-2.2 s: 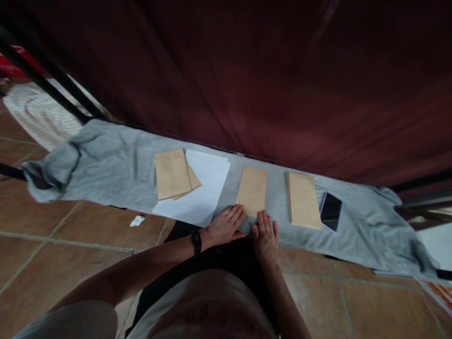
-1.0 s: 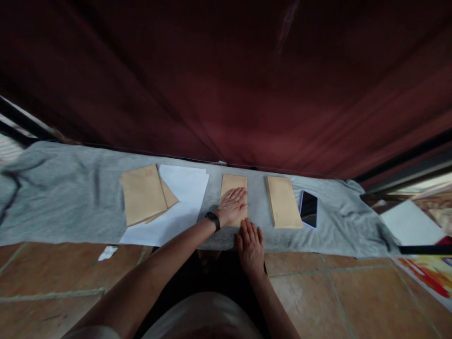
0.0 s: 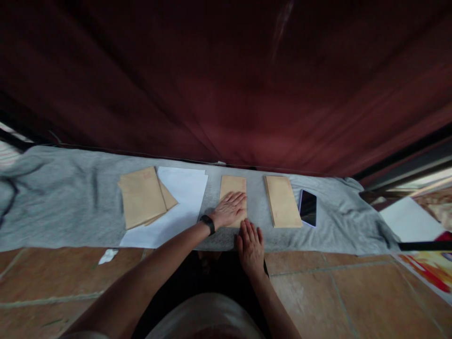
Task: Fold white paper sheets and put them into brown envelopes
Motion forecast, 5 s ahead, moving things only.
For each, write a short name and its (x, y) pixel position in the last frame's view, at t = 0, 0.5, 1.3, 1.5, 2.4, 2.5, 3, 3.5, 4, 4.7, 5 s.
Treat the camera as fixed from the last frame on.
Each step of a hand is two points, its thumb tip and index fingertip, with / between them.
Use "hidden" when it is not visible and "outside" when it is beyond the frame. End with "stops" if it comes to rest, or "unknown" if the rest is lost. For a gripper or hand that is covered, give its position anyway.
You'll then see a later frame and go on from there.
left hand: (244, 211)/(247, 199) (242, 232)/(247, 217) (233, 249)/(237, 228) (232, 248)/(236, 227) (226, 248)/(228, 225) (226, 249)/(228, 226) (234, 246)/(229, 226) (232, 241)/(227, 218) (230, 240)/(229, 220) (244, 226)/(244, 210) (243, 208)/(244, 196)
right hand: (240, 237)/(242, 222) (239, 238)/(241, 223) (238, 241)/(239, 224) (233, 241)/(234, 224) (234, 238)/(235, 223) (234, 237)/(236, 222) (239, 239)/(242, 223) (240, 239)/(243, 223) (246, 224)/(246, 220) stops

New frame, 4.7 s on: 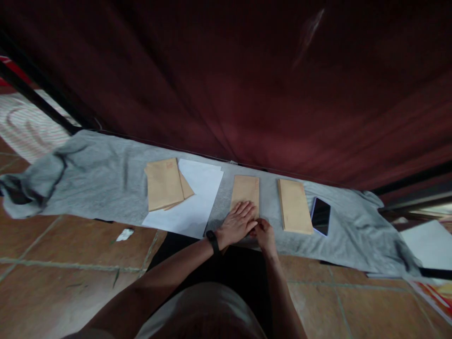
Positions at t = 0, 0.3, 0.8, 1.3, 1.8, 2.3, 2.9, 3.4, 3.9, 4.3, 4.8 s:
brown envelope: (245, 200) (246, 199) (246, 200) (245, 199) (246, 198) (285, 195) (295, 204) stops
white paper sheet: (189, 197) (189, 197) (189, 197) (189, 197) (189, 197) (189, 197) (189, 197) (189, 197) (189, 196) (205, 201) (246, 204)
left hand: (254, 223)/(256, 209) (255, 206)/(257, 195) (255, 201)/(259, 192) (253, 215)/(259, 207) (248, 235)/(255, 220) (242, 238)/(251, 226) (242, 238)/(250, 227) (236, 236)/(243, 223) (195, 233)/(202, 216) (222, 234)/(230, 221) (246, 240)/(249, 225)
right hand: (254, 221)/(252, 222) (253, 220)/(251, 221) (254, 221)/(252, 221) (256, 221)/(252, 220) (256, 221)/(253, 220) (300, 219)/(294, 216) (313, 224)/(309, 222) (308, 229)/(308, 224) (250, 220)/(248, 216) (234, 208)/(228, 210) (262, 206)/(261, 206)

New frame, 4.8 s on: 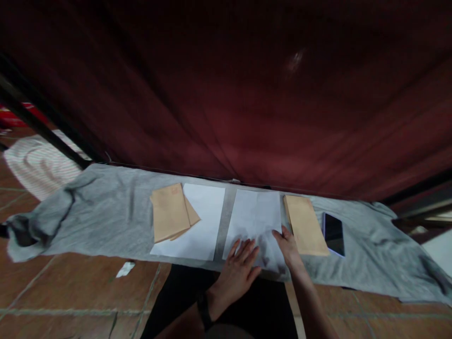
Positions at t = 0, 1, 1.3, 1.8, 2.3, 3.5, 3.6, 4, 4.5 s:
white paper sheet: (255, 228) (258, 225) (258, 226) (259, 228) (258, 236) (262, 220) (257, 219) (250, 224) (253, 225)
left hand: (259, 269)/(261, 250) (244, 243)/(241, 225) (241, 253)/(240, 234) (237, 261)/(247, 249) (234, 261)/(242, 259) (234, 217)/(232, 222) (232, 219)/(229, 224) (228, 224)/(227, 229) (238, 226)/(236, 219)
right hand: (272, 228)/(271, 228) (264, 241)/(269, 226) (273, 255)/(280, 239) (270, 272)/(273, 250) (282, 271)/(273, 261) (294, 201)/(294, 191) (287, 210)/(292, 197) (276, 258)/(269, 244) (262, 269)/(258, 249)

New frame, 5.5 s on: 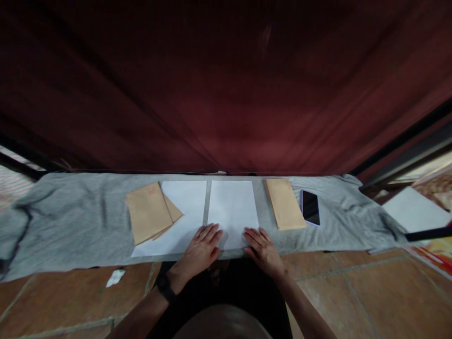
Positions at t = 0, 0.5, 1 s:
left hand: (217, 248)/(223, 234) (212, 245)/(220, 241) (212, 239)/(214, 238)
right hand: (248, 249)/(242, 236) (253, 249)/(245, 243) (257, 240)/(253, 238)

